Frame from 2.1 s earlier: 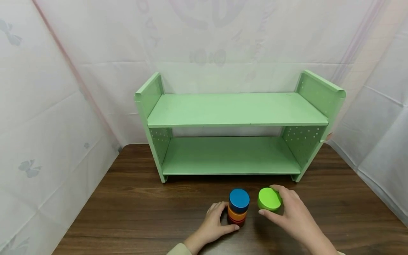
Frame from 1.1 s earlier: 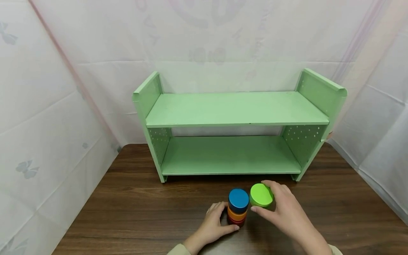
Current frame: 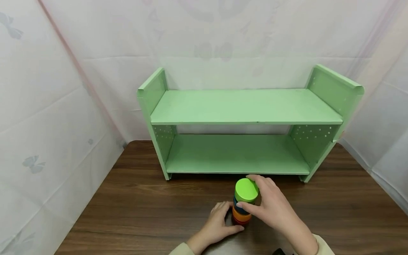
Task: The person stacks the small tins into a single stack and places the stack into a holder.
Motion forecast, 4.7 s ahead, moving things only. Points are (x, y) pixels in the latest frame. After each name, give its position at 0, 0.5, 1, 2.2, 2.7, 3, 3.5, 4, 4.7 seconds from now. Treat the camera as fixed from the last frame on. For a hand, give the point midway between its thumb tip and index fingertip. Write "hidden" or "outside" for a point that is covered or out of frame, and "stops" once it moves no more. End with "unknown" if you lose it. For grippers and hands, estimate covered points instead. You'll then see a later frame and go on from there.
right hand: (237, 191) (236, 193) (237, 194) (239, 194) (244, 200) (243, 202) (239, 209) stops

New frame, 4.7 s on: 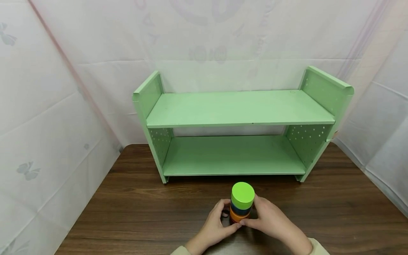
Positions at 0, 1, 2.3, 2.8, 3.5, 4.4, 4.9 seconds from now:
left hand: (234, 213) (234, 213) (234, 214) (234, 215) (234, 216) (234, 220) (235, 225)
right hand: (235, 212) (235, 212) (236, 217) (236, 220) (236, 221) (234, 223) (234, 226)

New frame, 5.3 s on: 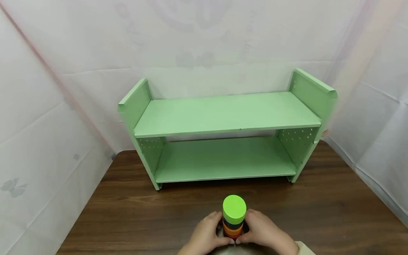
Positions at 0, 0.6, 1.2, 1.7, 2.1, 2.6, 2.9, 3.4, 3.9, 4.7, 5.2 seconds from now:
lime green round tin: (234, 208) (237, 208) (237, 212) (238, 216) (237, 218) (234, 218) (236, 215) (236, 207) (235, 201) (231, 199) (230, 195)
blue round tin: (233, 226) (237, 225) (237, 231) (237, 236) (236, 239) (233, 239) (234, 235) (234, 227) (232, 222) (228, 219) (226, 215)
orange round tin: (233, 232) (236, 232) (236, 238) (236, 243) (235, 246) (233, 246) (234, 243) (233, 235) (230, 231) (227, 228) (225, 223)
red round tin: (233, 237) (236, 238) (236, 243) (236, 249) (235, 251) (233, 253) (234, 250) (233, 242) (230, 238) (227, 235) (224, 231)
left hand: (228, 232) (230, 231) (231, 236) (230, 241) (230, 244) (229, 244) (229, 242) (227, 237) (225, 230) (222, 227) (220, 225)
right hand: (228, 233) (230, 234) (231, 237) (229, 240) (227, 241) (226, 241) (227, 239) (225, 232) (223, 225) (221, 224) (220, 220)

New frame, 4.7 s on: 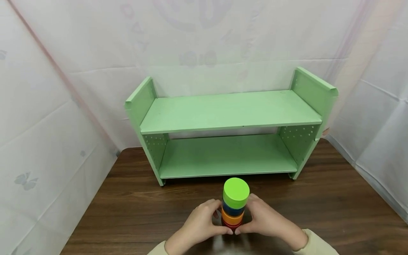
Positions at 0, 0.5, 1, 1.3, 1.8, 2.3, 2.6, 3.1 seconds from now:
lime green round tin: (236, 192) (235, 188) (235, 182) (235, 179) (237, 174) (236, 169) (240, 164) (242, 153)
blue round tin: (233, 211) (232, 207) (233, 201) (234, 198) (236, 194) (236, 190) (239, 184) (241, 175)
orange round tin: (232, 220) (230, 216) (232, 211) (233, 208) (236, 205) (237, 201) (239, 197) (241, 187)
red round tin: (231, 227) (229, 223) (231, 219) (233, 216) (236, 213) (237, 211) (238, 206) (241, 196)
left hand: (226, 221) (223, 219) (225, 215) (227, 213) (230, 209) (230, 208) (232, 203) (236, 194)
right hand: (225, 218) (223, 214) (226, 212) (228, 211) (231, 207) (230, 204) (233, 200) (235, 191)

